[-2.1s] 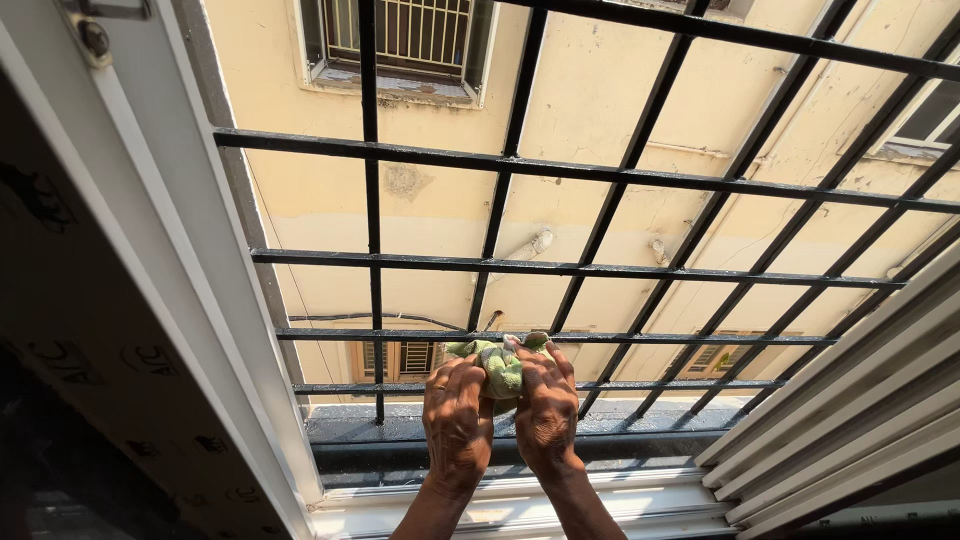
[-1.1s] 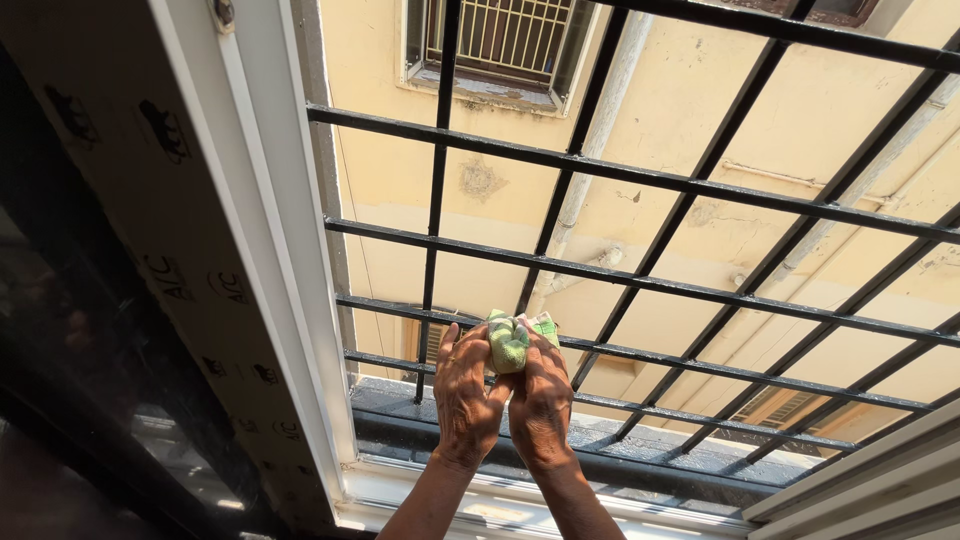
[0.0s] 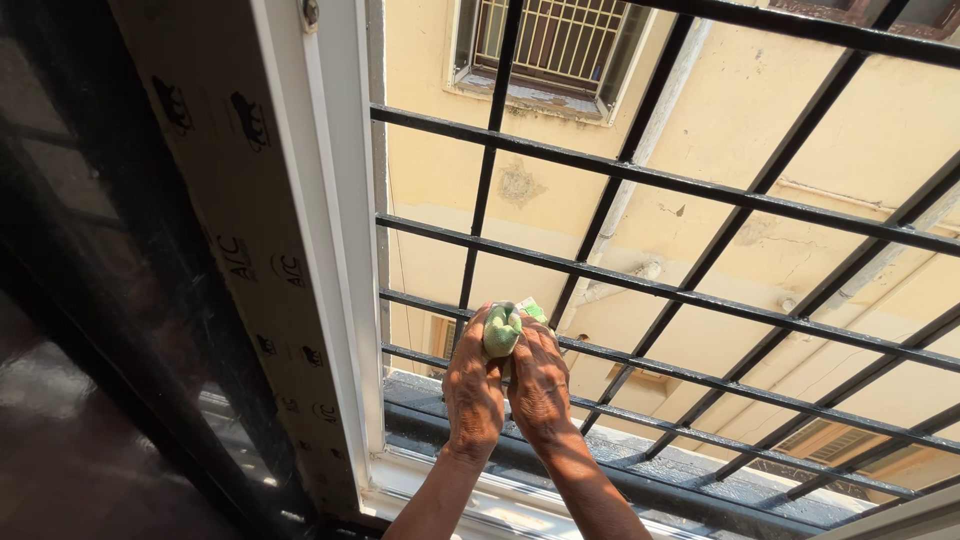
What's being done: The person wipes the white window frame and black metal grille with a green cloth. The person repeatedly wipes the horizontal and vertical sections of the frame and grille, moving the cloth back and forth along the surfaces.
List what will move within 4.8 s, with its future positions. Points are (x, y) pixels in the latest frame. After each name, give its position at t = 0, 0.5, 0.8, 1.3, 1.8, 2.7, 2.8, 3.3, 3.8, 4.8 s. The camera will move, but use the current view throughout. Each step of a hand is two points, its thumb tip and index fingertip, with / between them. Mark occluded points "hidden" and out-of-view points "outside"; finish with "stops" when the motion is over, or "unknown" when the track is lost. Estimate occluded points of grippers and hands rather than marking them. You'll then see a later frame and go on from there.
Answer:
green cloth: (504, 330) (456, 358) (407, 346) (466, 367) (484, 352) (508, 364) (517, 371) (694, 514) outside outside
left hand: (500, 354)/(490, 314) (467, 383)/(434, 357) (422, 360)/(413, 345) (468, 384)/(436, 361) (484, 403)/(476, 345) (495, 433)/(502, 371) (503, 439)/(516, 376) (673, 472)/(677, 456) outside outside
right hand: (499, 349)/(501, 324) (464, 363)/(461, 342) (418, 346)/(408, 324) (490, 379)/(485, 348) (490, 407)/(493, 361) (508, 422)/(506, 385) (533, 428)/(518, 395) (721, 514)/(724, 471) outside outside

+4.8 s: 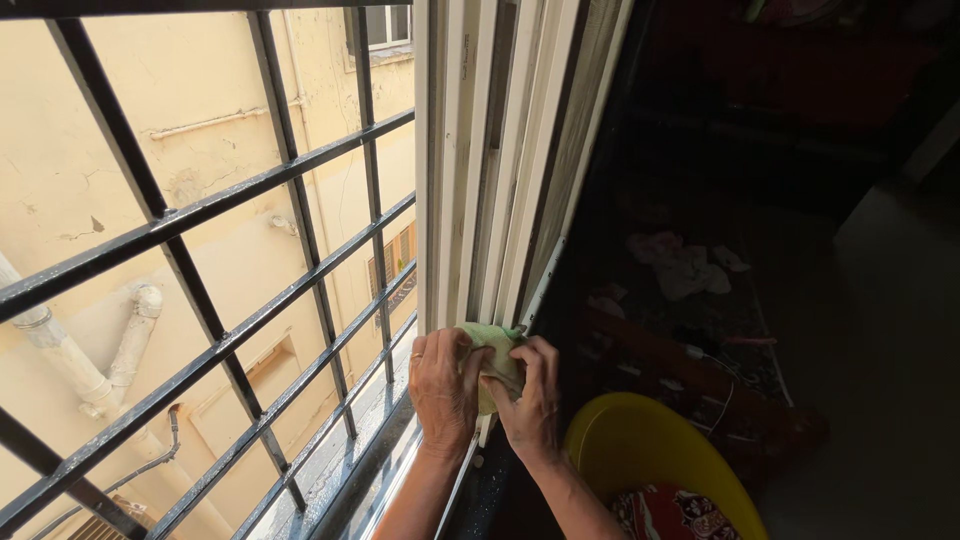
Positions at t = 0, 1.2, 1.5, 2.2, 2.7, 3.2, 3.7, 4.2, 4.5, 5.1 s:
green cloth: (497, 360) (484, 392) (491, 348) (493, 357) (492, 277) (477, 367) (465, 407) (489, 261) (475, 351) (488, 295)
left hand: (482, 351)/(465, 342) (468, 410)/(467, 383) (470, 355)/(474, 337) (458, 406)/(466, 363) (443, 321)/(445, 283) (427, 385)/(441, 358) (424, 427)/(432, 402) (457, 312)/(450, 263) (445, 381)/(447, 349) (441, 329)/(444, 291)
right hand: (484, 376)/(513, 347) (473, 412)/(509, 377) (493, 356)/(515, 326) (465, 398)/(480, 357) (468, 312)/(456, 289) (465, 391)/(447, 364) (449, 431)/(432, 409) (452, 291)/(453, 260) (459, 387)/(452, 352) (471, 326)/(448, 297)

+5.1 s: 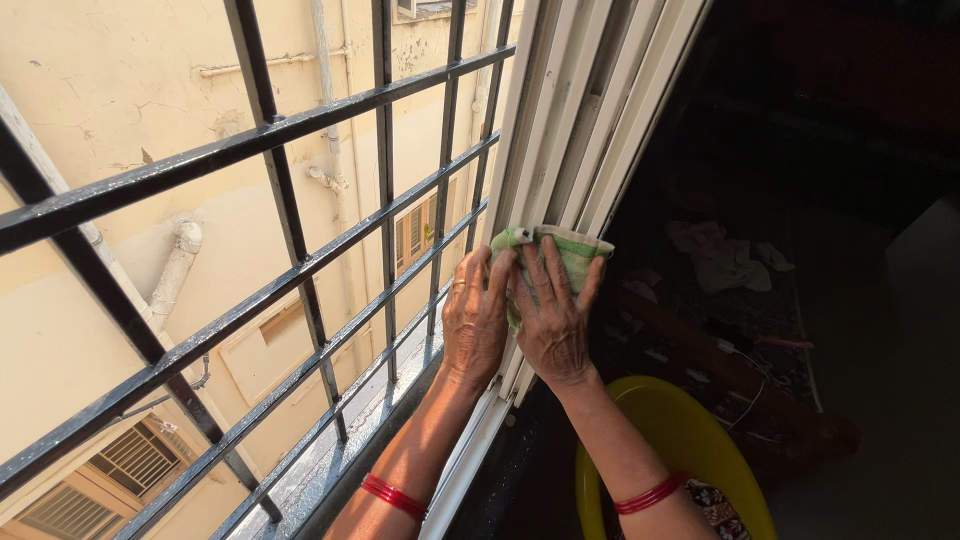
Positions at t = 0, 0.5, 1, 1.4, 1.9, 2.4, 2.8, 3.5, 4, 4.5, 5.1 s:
green cloth: (550, 260) (560, 226) (531, 324) (566, 220) (538, 286) (579, 147) (538, 269) (516, 348) (509, 365) (508, 383) (514, 294)
left hand: (497, 291)/(507, 251) (521, 272)/(527, 218) (488, 352)/(503, 312) (518, 266)/(531, 220) (496, 321)/(509, 281) (527, 195)/(540, 146) (493, 304)/(509, 264) (466, 387)/(493, 344) (473, 396)/(493, 360) (470, 399)/(485, 378) (506, 320)/(515, 279)
right hand: (528, 290)/(509, 258) (505, 273)/(528, 229) (522, 357)/(506, 322) (529, 265)/(536, 228) (523, 324)/(512, 293) (545, 197)/(546, 157) (511, 313)/(512, 277) (498, 388)/(493, 356) (510, 398)/(491, 368) (501, 413)/(486, 386) (504, 335)/(504, 302)

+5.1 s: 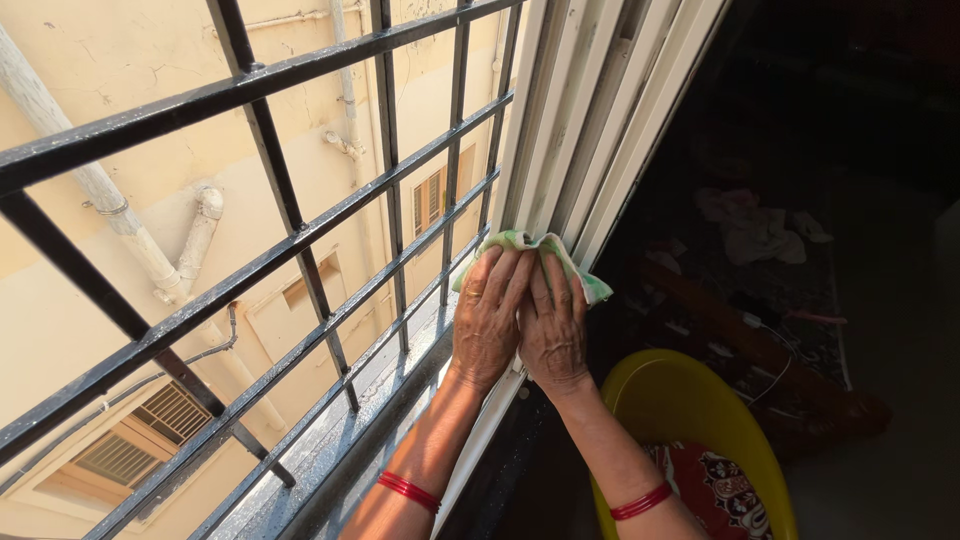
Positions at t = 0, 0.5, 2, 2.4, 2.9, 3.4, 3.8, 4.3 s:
green cloth: (530, 261) (522, 319) (527, 332) (547, 284) (565, 214) (539, 290) (541, 302) (517, 271)
left hand: (520, 287)/(530, 247) (508, 337)/(518, 306) (499, 351)/(524, 312) (513, 303)/(541, 276) (540, 251)/(563, 216) (509, 329)/(536, 294) (498, 329)/(521, 298) (483, 287)/(508, 248)
right hand: (519, 302)/(520, 269) (509, 357)/(505, 326) (531, 353)/(516, 323) (553, 315)/(540, 288) (556, 261)/(555, 225) (542, 328)/(533, 302) (543, 330)/(528, 302) (520, 291)/(514, 250)

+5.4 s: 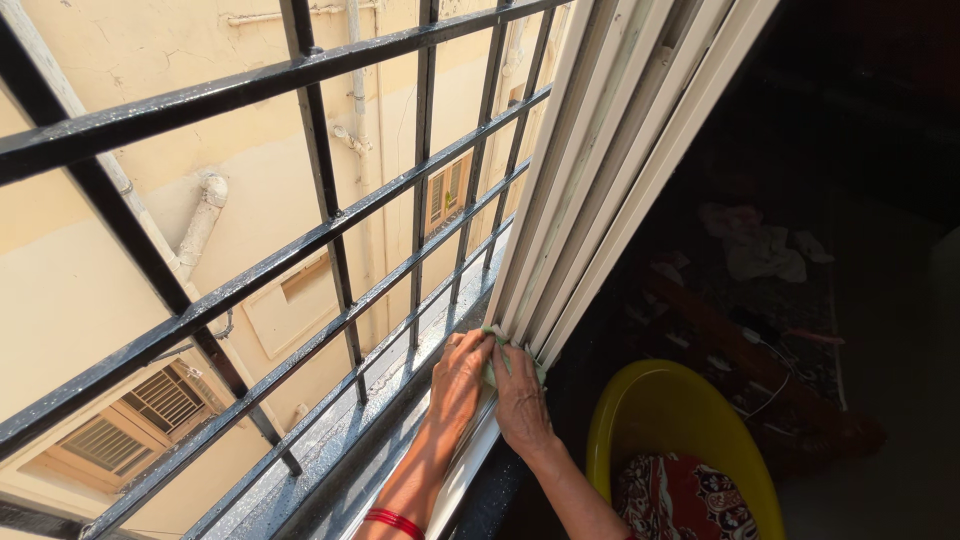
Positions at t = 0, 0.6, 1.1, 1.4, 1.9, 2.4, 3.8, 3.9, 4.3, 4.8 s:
green cloth: (501, 357) (487, 351) (469, 395) (453, 409) (470, 360) (415, 434) (386, 468) (362, 496) outside outside
left hand: (474, 363)/(496, 338) (483, 367)/(485, 352) (462, 401)/(466, 387) (446, 427)/(442, 402) (471, 373)/(453, 358) (398, 460)/(397, 445) (369, 493)/(374, 479) (343, 530)/(347, 512) outside outside
right hand: (511, 380)/(497, 342) (493, 389)/(494, 379) (473, 408)/(472, 397) (463, 425)/(456, 408) (489, 345)/(468, 343) (430, 410)/(419, 406) (403, 441)/(393, 436) (381, 469)/(369, 463) outside (327, 532)/(310, 533)

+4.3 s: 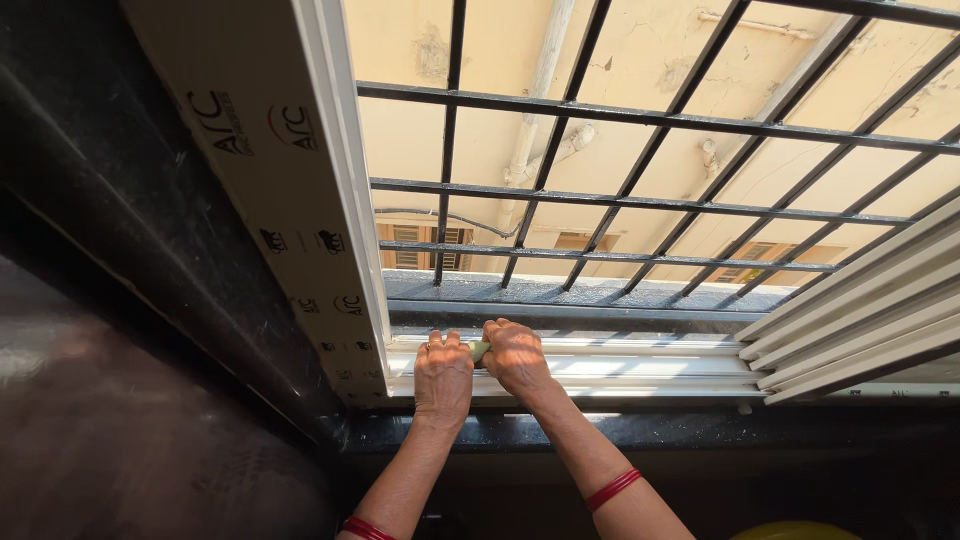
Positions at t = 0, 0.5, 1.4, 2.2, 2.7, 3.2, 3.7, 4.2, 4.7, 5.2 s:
green cloth: (477, 349) (513, 356) (673, 348) (437, 344) (497, 352) (631, 350) (639, 350) (510, 344) (449, 339) (565, 345)
left hand: (456, 356)/(456, 356) (489, 361)/(498, 351) (653, 352)/(654, 354) (421, 350)/(418, 345) (478, 354)/(475, 350) (607, 360)/(608, 352) (615, 356)/(618, 353) (486, 350)/(494, 345) (431, 342)/(432, 321) (549, 346)/(547, 338)
right hand: (491, 351)/(490, 338) (532, 351)/(526, 341) (692, 346)/(684, 337) (452, 348)/(450, 339) (507, 350)/(503, 340) (645, 350)/(641, 340) (652, 353)/(653, 342) (523, 350)/(524, 333) (445, 343)/(440, 321) (565, 353)/(563, 329)

